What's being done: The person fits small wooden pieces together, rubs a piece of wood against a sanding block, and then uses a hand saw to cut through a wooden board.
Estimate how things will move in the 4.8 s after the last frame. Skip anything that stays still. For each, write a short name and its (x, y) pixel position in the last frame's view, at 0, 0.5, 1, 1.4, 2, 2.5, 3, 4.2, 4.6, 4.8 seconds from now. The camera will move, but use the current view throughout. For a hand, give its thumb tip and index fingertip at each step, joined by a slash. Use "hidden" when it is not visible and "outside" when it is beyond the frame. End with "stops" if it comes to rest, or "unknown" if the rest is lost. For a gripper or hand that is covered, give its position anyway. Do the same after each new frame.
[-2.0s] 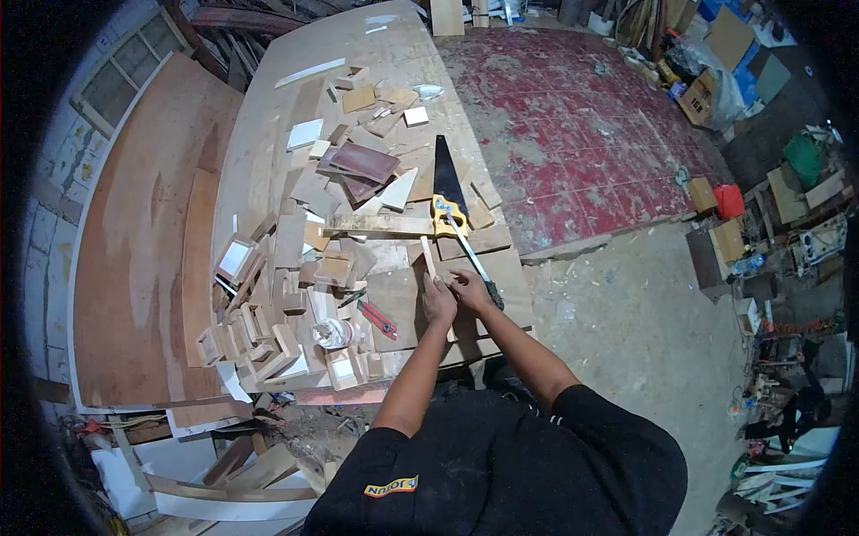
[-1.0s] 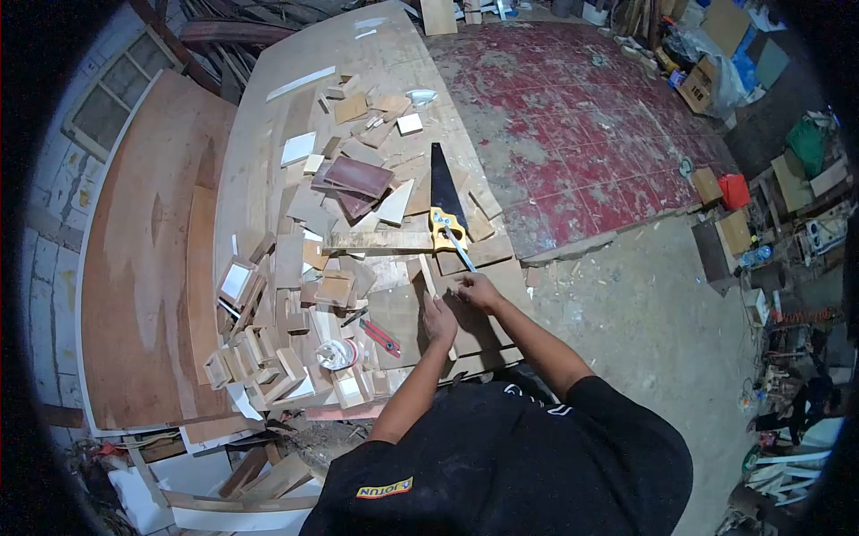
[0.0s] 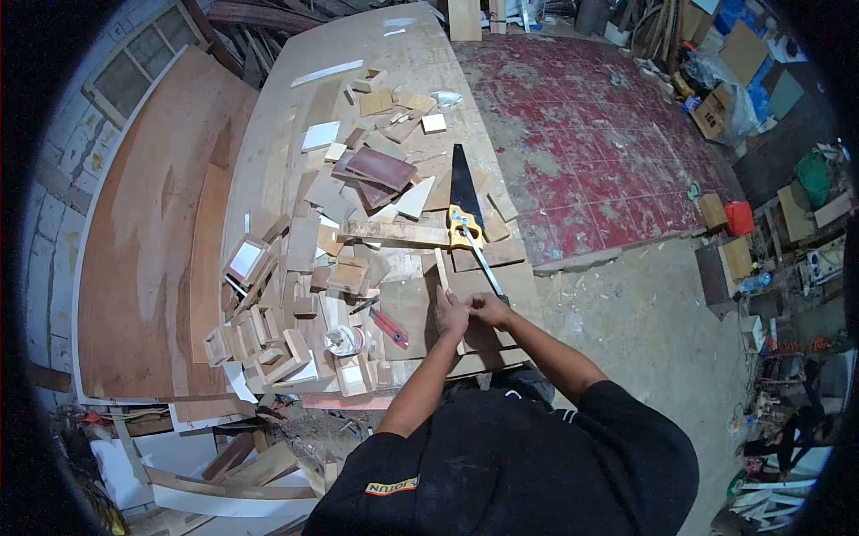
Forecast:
maroon sanding block: (443, 279) (444, 278) (445, 277) (445, 276) (445, 275) (446, 277) (446, 281) (442, 290) (433, 306) (432, 309)
small wooden strip: (470, 307) (462, 286) (472, 311) (462, 294) (461, 290) (472, 341) (506, 344) stops
left hand: (450, 290)/(437, 285) (452, 288)/(439, 285) (452, 289)/(440, 284) (453, 289)/(440, 285) (452, 288)/(441, 285) (451, 288)/(440, 282) (455, 289)/(441, 284) (443, 292)/(428, 285) (418, 304)/(409, 299) (424, 314)/(410, 305)
right hand: (462, 312)/(461, 306) (458, 286)/(457, 282) (472, 320)/(467, 315) (463, 298)/(459, 290) (464, 292)/(462, 280) (479, 342)/(468, 335) (501, 347)/(499, 337) stops

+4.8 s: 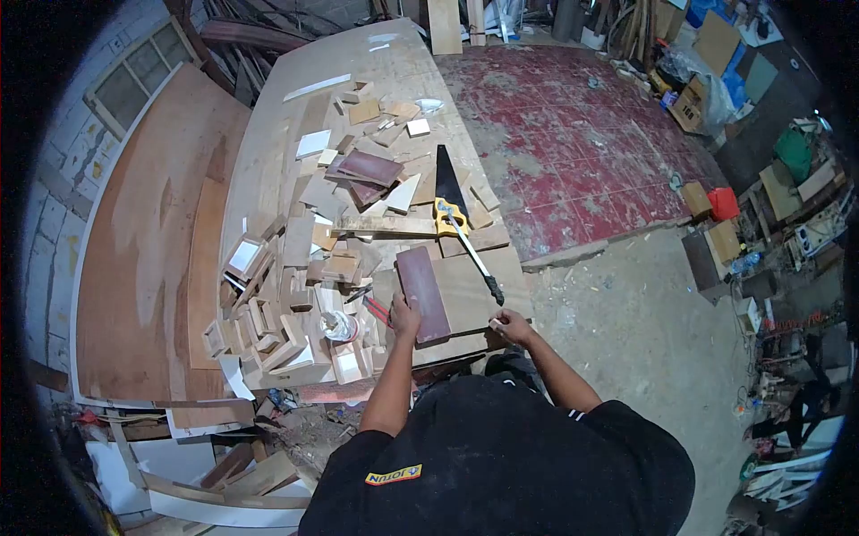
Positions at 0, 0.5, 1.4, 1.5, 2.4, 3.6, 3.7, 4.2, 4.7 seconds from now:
small wooden strip: (495, 322) (496, 322) (496, 306) (494, 298) (520, 280) (549, 265) (548, 263) (506, 268) (445, 286)
left hand: (415, 297)/(402, 290) (456, 319)/(439, 293) (455, 307)/(441, 288) (465, 301)/(456, 283) (516, 280)/(514, 272) (548, 273)/(546, 260) (545, 272)/(544, 258) (492, 276)/(488, 264) (439, 307)/(425, 295)
right hand: (489, 323)/(490, 320) (492, 325)/(491, 320) (495, 302)/(492, 292) (493, 297)/(490, 285) (522, 284)/(520, 273) (549, 277)/(546, 263) (547, 276)/(545, 263) (499, 274)/(502, 267) (440, 291)/(443, 276)

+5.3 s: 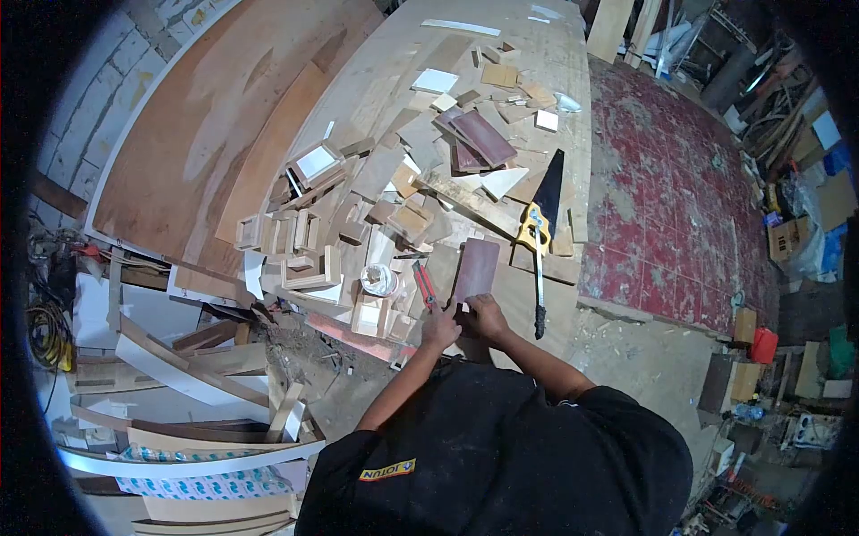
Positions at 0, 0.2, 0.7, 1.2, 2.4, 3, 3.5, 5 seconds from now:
small wooden strip: (466, 307) (468, 304) (478, 264) (480, 252) (496, 255) (534, 288) (564, 307) (553, 289)
left hand: (459, 327)/(452, 295) (460, 327)/(453, 295) (461, 329)/(452, 296) (463, 329)/(453, 294) (461, 324)/(455, 299) (516, 292)/(522, 278) (545, 301)/(550, 291) (536, 289)/(540, 276)
right hand: (466, 314)/(466, 301) (467, 311)/(468, 299) (476, 270)/(482, 264) (479, 255)/(484, 251) (487, 257)/(496, 249) (524, 288)/(535, 279) (553, 305)/(564, 299) (555, 300)/(565, 287)

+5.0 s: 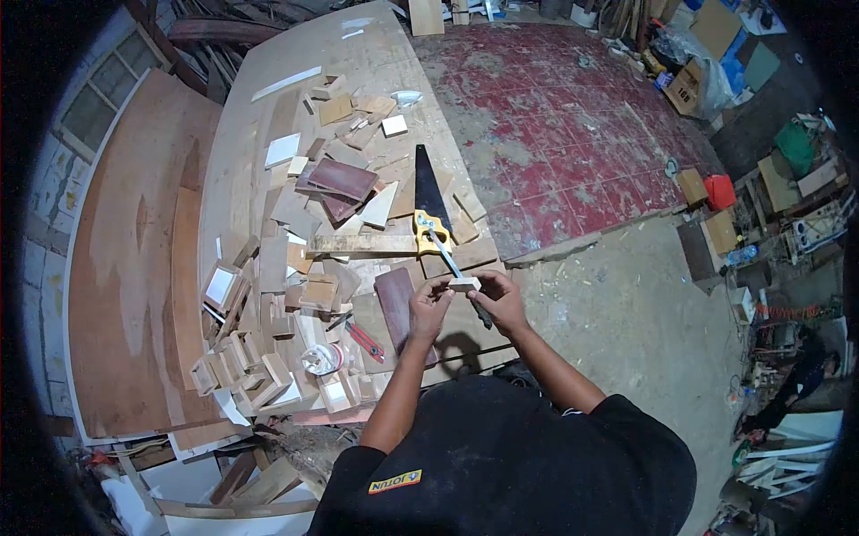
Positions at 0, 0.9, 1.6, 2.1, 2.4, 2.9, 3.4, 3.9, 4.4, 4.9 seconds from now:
small wooden strip: (464, 284) (464, 284) (441, 326) (434, 321) (424, 321) (440, 315) (443, 317) (453, 321) (462, 318) (475, 320)
left hand: (451, 293)/(448, 278) (454, 295)/(449, 288) (430, 320)/(427, 317) (404, 328)/(403, 326) (390, 335)/(391, 335) (367, 367)/(364, 365) (362, 392)/(345, 389) (369, 387)/(353, 378) (362, 324)/(348, 320) (321, 289)/(316, 317)
right hand: (470, 294)/(473, 277) (480, 287)/(477, 282) (445, 337)/(456, 334) (444, 327)/(447, 317) (434, 332)/(438, 314) (440, 324)/(442, 314) (441, 324)/(444, 321) (449, 332)/(454, 326) (453, 324)/(463, 326) (467, 325)/(475, 327)

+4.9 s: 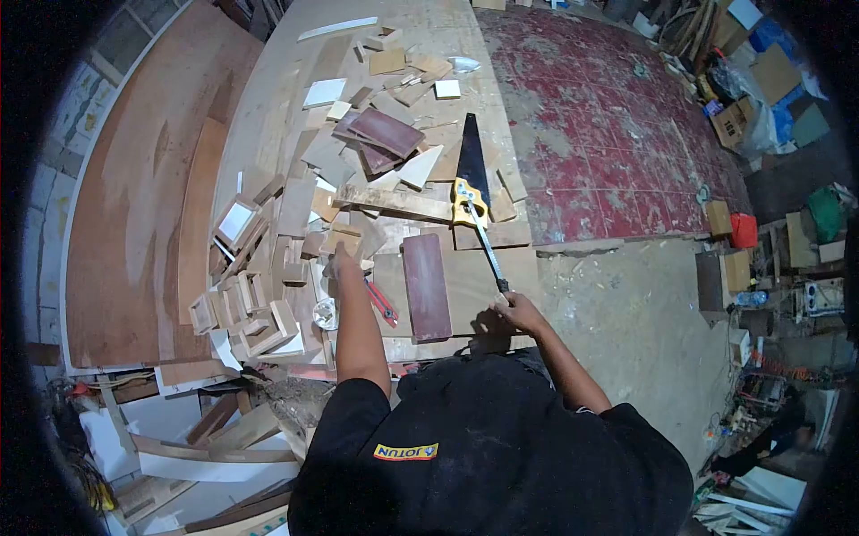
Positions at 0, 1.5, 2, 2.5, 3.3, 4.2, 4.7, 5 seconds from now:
small wooden strip: (499, 301) (452, 282) (456, 286) (458, 284) hidden (490, 265) (478, 279) (476, 278)
small open wooden box: (342, 241) (450, 281) (454, 281) (455, 279) (456, 276) (449, 267) (458, 262) (461, 263)
left hand: (344, 240)/(332, 269) (446, 300)/(429, 273) (450, 302)/(435, 277) (452, 300)/(437, 277) (452, 298)/(434, 273) (433, 276)/(438, 263) (449, 279)/(440, 262) (457, 283)/(438, 260)
right hand: (491, 305)/(498, 308) (466, 289)/(462, 275) (471, 294)/(466, 281) (474, 289)/(472, 275) unknown

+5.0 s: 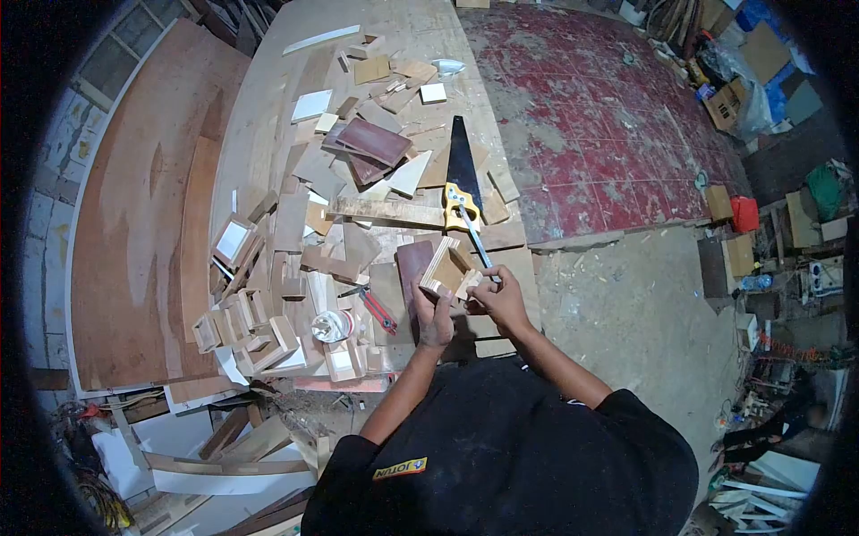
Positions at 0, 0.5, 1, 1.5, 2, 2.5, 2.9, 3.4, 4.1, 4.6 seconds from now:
left hand: (448, 292)/(429, 269) (449, 296)/(427, 269) (444, 300)/(423, 272) (447, 306)/(420, 276) (445, 300)/(418, 272) (445, 304)/(419, 275) (432, 292)/(419, 268) (424, 285)/(424, 267) (420, 283)/(430, 268) (433, 286)/(431, 269)

